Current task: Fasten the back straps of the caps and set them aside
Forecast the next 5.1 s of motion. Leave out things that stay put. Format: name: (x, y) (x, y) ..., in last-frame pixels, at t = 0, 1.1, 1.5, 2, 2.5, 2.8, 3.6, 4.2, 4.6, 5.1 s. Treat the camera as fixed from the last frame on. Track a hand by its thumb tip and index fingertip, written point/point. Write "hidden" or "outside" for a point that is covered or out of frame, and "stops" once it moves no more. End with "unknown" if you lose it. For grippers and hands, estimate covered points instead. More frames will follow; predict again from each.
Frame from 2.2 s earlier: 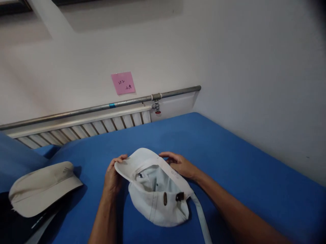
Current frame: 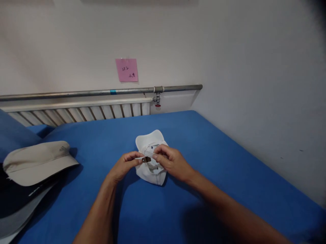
right hand: (155, 157)/(156, 160) (155, 156)/(155, 158) (155, 158)/(156, 159) (155, 160)/(156, 161) (154, 161)/(155, 161) (154, 161)/(155, 161) (152, 160)/(154, 161) (153, 161)/(154, 162) (155, 160)/(154, 158) (158, 164)/(156, 158)

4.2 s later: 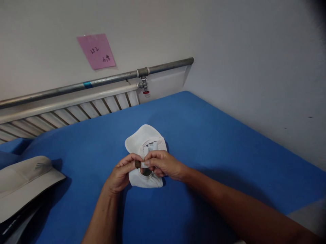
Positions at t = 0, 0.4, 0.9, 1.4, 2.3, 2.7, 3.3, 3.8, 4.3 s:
white baseball cap with navy logo: (146, 155) (146, 156) (147, 157) (147, 158) (148, 160) (148, 160) (149, 163) stops
left hand: (138, 163)/(141, 160) (139, 163)/(140, 159) (139, 168)/(138, 163) (140, 171)/(139, 165) (141, 167)/(141, 164) (128, 158)/(136, 165) (139, 174)/(135, 178) (138, 179)/(133, 182) (140, 172)/(135, 177)
right hand: (145, 164)/(147, 163) (147, 162)/(146, 159) (150, 167)/(147, 159) (152, 172)/(148, 164) (147, 174)/(147, 167) (149, 174)/(147, 168) (151, 176)/(148, 173) (147, 178)/(151, 175) (147, 175)/(144, 166)

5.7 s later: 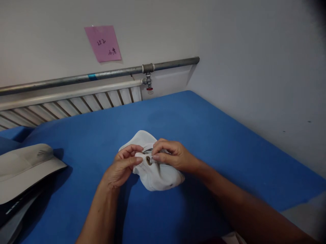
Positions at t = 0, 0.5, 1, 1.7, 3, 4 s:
white baseball cap with navy logo: (152, 163) (150, 163) (148, 164) (150, 163) (154, 166) (140, 216)
left hand: (144, 158)/(142, 149) (147, 160)/(143, 150) (146, 159)/(142, 150) (146, 158)/(141, 150) (155, 170)/(154, 171) (77, 182)/(98, 185)
right hand: (154, 157)/(154, 159) (156, 158)/(155, 165) (152, 160)/(153, 166) (151, 162)/(150, 158) (156, 168)/(156, 167) (185, 164)/(170, 149)

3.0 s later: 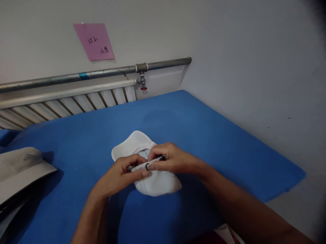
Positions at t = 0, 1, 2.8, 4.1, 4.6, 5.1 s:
white baseball cap with navy logo: (148, 165) (131, 215) (136, 170) (137, 171) (136, 173) (142, 157)
left hand: (149, 169)/(148, 170) (62, 185)/(86, 186) unknown
right hand: (150, 167)/(150, 166) (176, 162)/(162, 148) (151, 152)/(145, 147) (151, 152)/(148, 148) (152, 154)/(148, 150) (153, 143)/(155, 143)

